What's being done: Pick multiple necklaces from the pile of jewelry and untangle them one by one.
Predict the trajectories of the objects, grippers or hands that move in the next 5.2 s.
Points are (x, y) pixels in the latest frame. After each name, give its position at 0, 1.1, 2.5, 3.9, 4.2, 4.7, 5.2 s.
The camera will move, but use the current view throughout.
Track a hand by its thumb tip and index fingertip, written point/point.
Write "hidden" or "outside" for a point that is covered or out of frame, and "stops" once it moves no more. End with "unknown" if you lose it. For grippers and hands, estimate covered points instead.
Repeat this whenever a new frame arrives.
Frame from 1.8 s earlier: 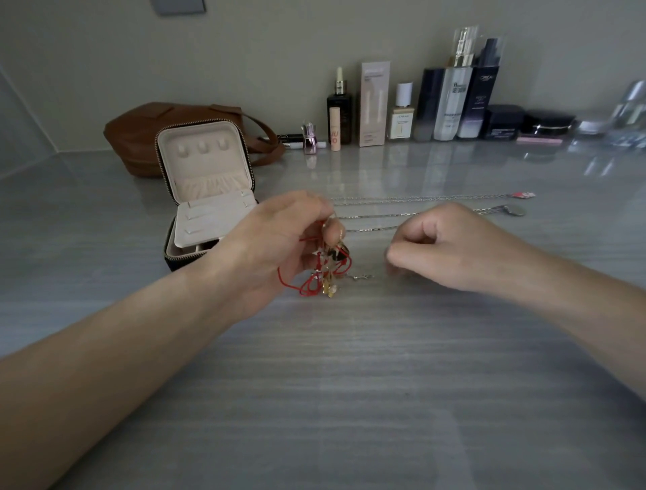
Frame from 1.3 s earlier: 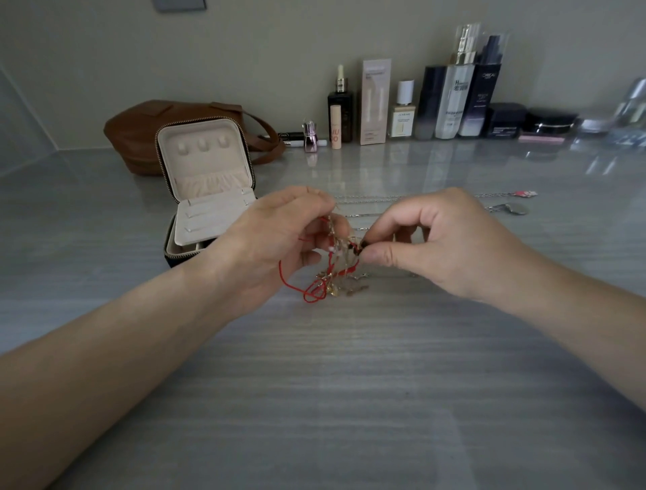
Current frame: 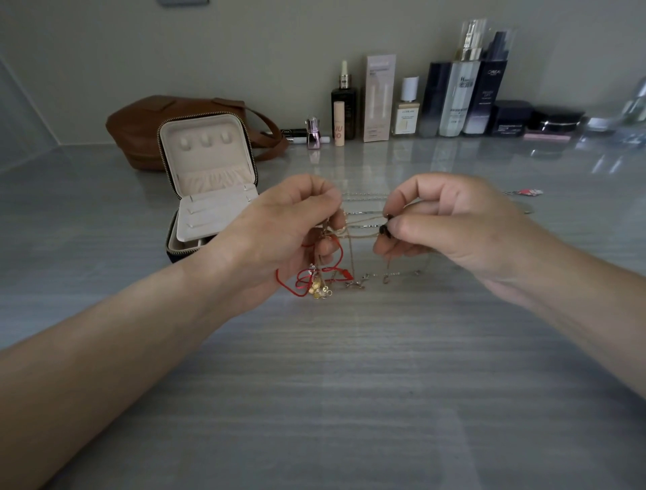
tangled necklaces with red string: (325, 263) (330, 274) (329, 273) (326, 268) (326, 269) (329, 267) (334, 273)
left hand: (341, 198)/(341, 206) (364, 221)/(380, 231) (379, 227)/(386, 233) (342, 215)/(366, 191) (337, 224)/(368, 183) (332, 230)/(370, 181) (348, 238)/(385, 176)
right hand: (384, 230)/(377, 222) (386, 238)/(379, 229) (357, 279)/(359, 260) (365, 241)/(368, 252) (391, 233)/(397, 246) (387, 231)/(377, 244) (351, 254)/(356, 258)

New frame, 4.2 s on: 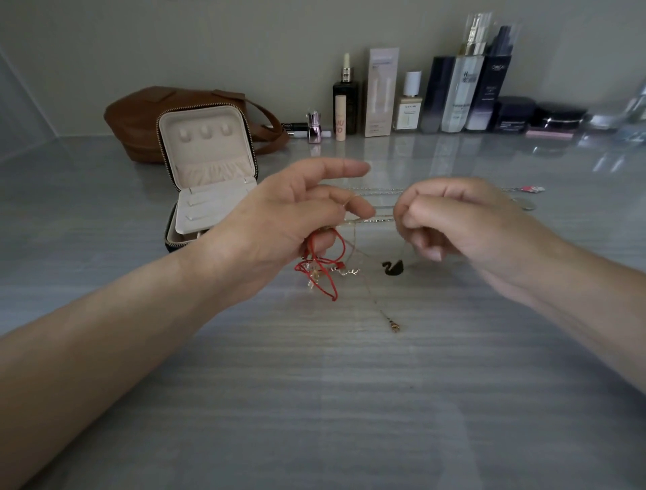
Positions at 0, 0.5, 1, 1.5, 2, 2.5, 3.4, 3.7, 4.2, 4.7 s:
tangled necklaces with red string: (327, 263) (329, 261) (334, 267) (333, 263) (342, 249) (336, 244) (328, 279) (331, 281) (327, 265) (329, 248)
left hand: (338, 217)/(370, 176) (333, 224)/(372, 174) (349, 232)/(388, 169) (342, 229)/(385, 163) (348, 240)/(391, 135) (349, 222)/(363, 115) (370, 220)/(362, 161) (380, 216)/(368, 160) (353, 198)/(349, 150) (331, 178)/(359, 135)
right hand: (393, 227)/(399, 240) (389, 225)/(378, 238) (352, 248)/(357, 252) (376, 234)/(390, 245) (369, 233)/(380, 245) (372, 236)/(383, 244) (362, 221)/(363, 236) (343, 264)/(351, 272) (371, 257)/(375, 284) (380, 282)/(385, 309)

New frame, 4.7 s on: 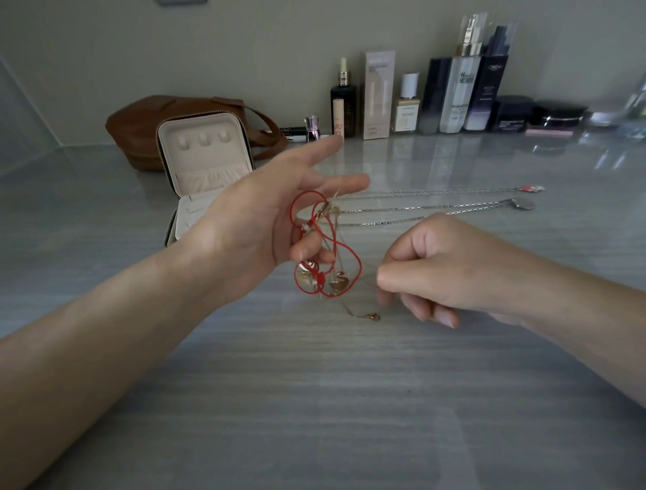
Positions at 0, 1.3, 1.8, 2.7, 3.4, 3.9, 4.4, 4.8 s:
tangled necklaces with red string: (326, 253) (337, 268) (342, 275) (336, 258) (357, 243) (355, 266) (356, 270) (359, 273)
left hand: (327, 183)/(354, 140) (347, 190)/(376, 149) (343, 263)/(375, 156) (334, 247)/(352, 136) (357, 220)/(394, 96) (361, 239)/(366, 230) (370, 238)/(371, 223) (379, 245)/(366, 235)
right hand: (377, 286)/(383, 313) (355, 243)/(356, 253) (371, 241)/(378, 237) (367, 294)/(376, 315) (387, 202)/(388, 211) (382, 235)/(394, 223) (376, 217)/(381, 231) (371, 221)/(385, 238)

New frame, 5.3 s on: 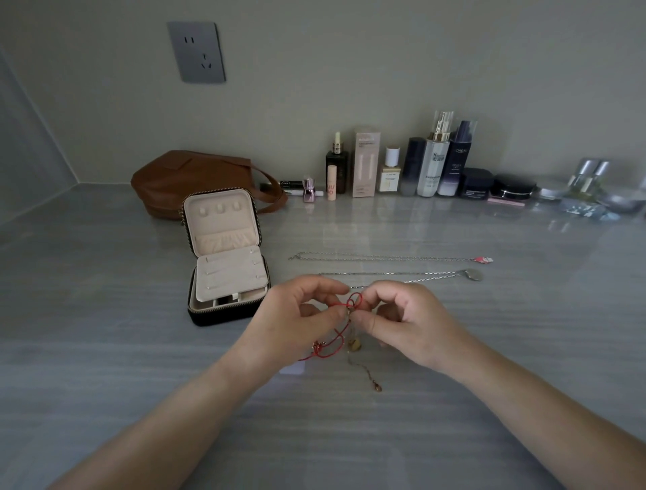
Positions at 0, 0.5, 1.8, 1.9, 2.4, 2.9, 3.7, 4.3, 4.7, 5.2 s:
tangled necklaces with red string: (339, 331) (327, 332) (322, 333) (322, 333) (320, 339) (320, 344) (326, 350) (325, 345) (323, 343) (319, 340)
left hand: (345, 309)/(353, 294) (336, 298)/(338, 304) (330, 290)/(337, 297) (334, 290)/(339, 300) (344, 307)/(338, 313) (341, 310)/(338, 313) (349, 322)/(345, 324) (347, 314)/(348, 319) (342, 310)/(343, 318) (338, 309)/(338, 316)
right hand: (347, 314)/(358, 320) (360, 312)/(365, 313) (368, 300)/(371, 307) (368, 298)/(373, 305) (365, 299)/(370, 306) (369, 314)/(351, 314) (355, 307)/(354, 309) (358, 300)/(362, 308) (341, 336)/(354, 336) (351, 325)/(354, 327)

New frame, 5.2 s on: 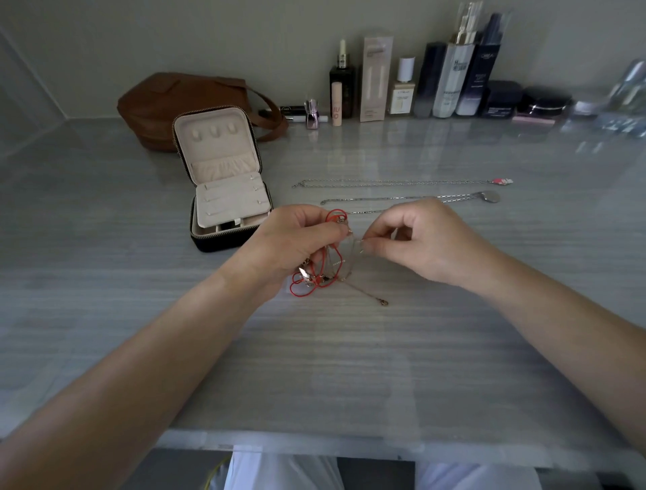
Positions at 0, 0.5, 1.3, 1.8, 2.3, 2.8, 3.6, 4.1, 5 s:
tangled necklaces with red string: (325, 261) (325, 261) (325, 257) (327, 264) (321, 260) (316, 260) (337, 240) (338, 246) (369, 270)
left hand: (344, 230)/(344, 237) (347, 232)/(343, 236) (345, 218)/(345, 229) (349, 220)/(351, 230) (344, 214)/(344, 222) (330, 209)/(331, 217) (327, 213)/(321, 224) (322, 231)/(328, 225) (377, 254)/(385, 242)
right hand: (357, 245)/(360, 247) (377, 228)/(381, 229) (397, 230)/(393, 219) (373, 246)/(383, 243) (335, 286)/(336, 284) (366, 266)/(371, 262) (422, 210)/(426, 209) (449, 194)/(457, 214) (432, 210)/(414, 217)

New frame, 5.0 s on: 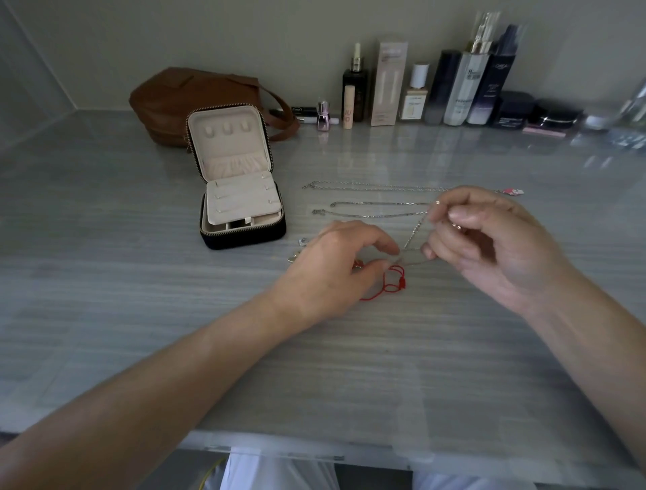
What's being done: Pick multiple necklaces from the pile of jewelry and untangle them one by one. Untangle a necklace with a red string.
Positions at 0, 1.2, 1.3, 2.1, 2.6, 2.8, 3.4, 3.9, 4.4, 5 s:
tangled necklaces with red string: (382, 275) (345, 274) (342, 271) (340, 267) (345, 256) (342, 254) (367, 268) (355, 262) (369, 268) (346, 262)
left hand: (389, 259)/(397, 248) (321, 338)/(324, 326) (329, 335)/(323, 316) (351, 266)/(345, 250) (343, 236)/(347, 237) (337, 227)/(341, 232) (380, 249)/(376, 230) (362, 230)/(368, 230) (386, 240)/(377, 240) (348, 207)/(355, 219)
right hand: (453, 217)/(433, 223) (419, 246)/(442, 259) (420, 252)/(436, 265) (357, 265)/(356, 261) (387, 240)/(391, 236) (395, 232)/(393, 218) (392, 228)/(389, 217) (395, 228)/(390, 212) (379, 237)/(384, 225) (385, 240)/(391, 232)

